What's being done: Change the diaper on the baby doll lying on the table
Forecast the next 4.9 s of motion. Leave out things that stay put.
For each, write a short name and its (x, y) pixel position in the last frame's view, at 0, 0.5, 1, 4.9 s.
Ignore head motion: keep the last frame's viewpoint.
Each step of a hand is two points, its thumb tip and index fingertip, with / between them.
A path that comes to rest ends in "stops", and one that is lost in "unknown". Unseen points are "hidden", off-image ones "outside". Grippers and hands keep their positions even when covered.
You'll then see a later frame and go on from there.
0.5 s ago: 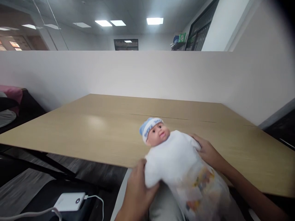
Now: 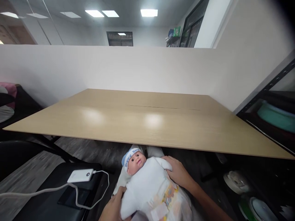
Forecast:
baby doll in white outfit: (153, 187) (150, 187) (148, 192) (143, 182)
white diaper with orange print: (171, 204) (168, 200) (169, 202) (162, 167)
left hand: (136, 194)/(134, 184) (141, 193)/(137, 181) (170, 197)/(172, 189) (178, 219)/(179, 194)
right hand: (168, 170)/(160, 163) (168, 177)/(167, 182) (171, 179)/(172, 186) (174, 152)/(172, 148)

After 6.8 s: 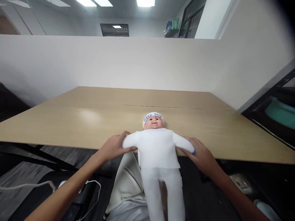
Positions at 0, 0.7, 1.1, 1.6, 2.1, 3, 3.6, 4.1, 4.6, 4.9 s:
baby doll in white outfit: (159, 163) (155, 125) (154, 111) (152, 103) stops
white diaper with orange print: hidden hidden hidden hidden hidden hidden hidden (158, 168) (160, 183) (168, 190)
left hand: (134, 148)/(131, 137) (135, 119)/(131, 118) (136, 108)/(133, 105) (134, 103)/(132, 99) (133, 104)/(132, 100) (130, 101)/(131, 101) (128, 103)/(128, 101) (160, 186)/(163, 189) (163, 177)/(163, 178) (166, 216)/(164, 185)
right hand: (182, 147)/(181, 140) (171, 121)/(172, 118) (167, 110)/(168, 106) (168, 105)/(170, 105) (170, 105)/(170, 102) (171, 103)/(171, 105) (170, 108)/(170, 104) (171, 177)/(170, 170) (166, 177)/(163, 171) (183, 212)/(179, 185)

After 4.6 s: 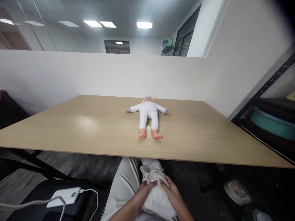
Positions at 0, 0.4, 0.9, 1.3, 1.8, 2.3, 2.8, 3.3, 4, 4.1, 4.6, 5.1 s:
white diaper with orange print: (156, 187) (161, 186) (149, 167) (146, 164) (144, 155) (144, 157) (147, 142) (147, 126) stops
left hand: (158, 180)/(159, 182) (158, 205)/(158, 183) unknown
right hand: (162, 180)/(160, 176) (173, 205)/(172, 184) (157, 175)/(162, 167) (146, 156)/(143, 143) (146, 152)/(142, 141) (146, 152)/(142, 139) (143, 129)/(141, 123) (144, 113)/(144, 110) (156, 120)/(152, 115) (162, 125)/(155, 125) (161, 125)/(156, 125) (155, 129)/(152, 125)

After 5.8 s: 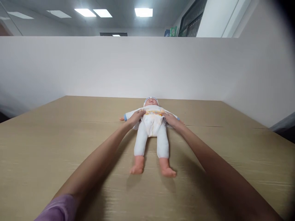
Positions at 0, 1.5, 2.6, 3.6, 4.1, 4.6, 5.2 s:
white diaper with orange print: (152, 124) (156, 144) (153, 140) (152, 145) (152, 141) stops
left hand: (148, 111)/(148, 113) (170, 137)/(165, 127) (134, 137)/(133, 134) (143, 122)/(141, 131) (139, 127)/(138, 123) (149, 165)/(146, 164) (151, 156)/(146, 158)

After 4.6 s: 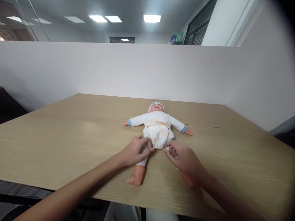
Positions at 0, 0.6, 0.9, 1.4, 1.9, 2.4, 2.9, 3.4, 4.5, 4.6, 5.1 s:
baby doll in white outfit: (157, 123) (157, 123) (157, 123) (157, 123) (157, 123) (157, 123) (157, 123) (157, 123) hidden hidden outside
white diaper with orange print: (158, 134) (158, 134) (158, 133) (158, 135) (158, 136) (158, 136) (158, 136) (157, 136) hidden hidden outside
left hand: (154, 151)/(151, 150) (155, 145)/(151, 146) (155, 145)/(152, 146) (154, 145)/(150, 142) (154, 145)/(148, 138) (155, 141)/(154, 140) (152, 139)/(153, 137) (141, 133)/(137, 127) outside outside outside
right hand: (165, 151)/(166, 152) (163, 151)/(161, 149) (161, 153)/(160, 148) (162, 147)/(165, 144) (165, 145)/(166, 145) (163, 144)/(163, 145) (165, 143)/(165, 144) (177, 144)/(174, 139) outside outside outside

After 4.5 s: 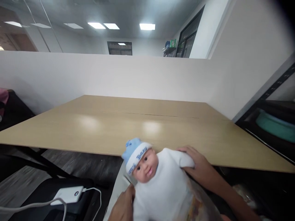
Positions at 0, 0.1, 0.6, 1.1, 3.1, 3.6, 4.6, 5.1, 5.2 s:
baby doll in white outfit: (173, 196) (160, 220) (146, 210) (145, 215) (146, 206) (143, 212) (140, 216) (139, 212) (137, 213)
white diaper with orange print: (201, 206) outside outside outside hidden (161, 172) (156, 167) (154, 164) (154, 164)
left hand: (147, 214)/(147, 181) (144, 217)/(143, 187) (142, 185)/(146, 181) outside/(172, 220) outside/(184, 208) outside outside outside outside
right hand: (183, 163)/(175, 153) (178, 184)/(169, 172) (162, 193)/(157, 185) (167, 199)/(165, 207) unknown

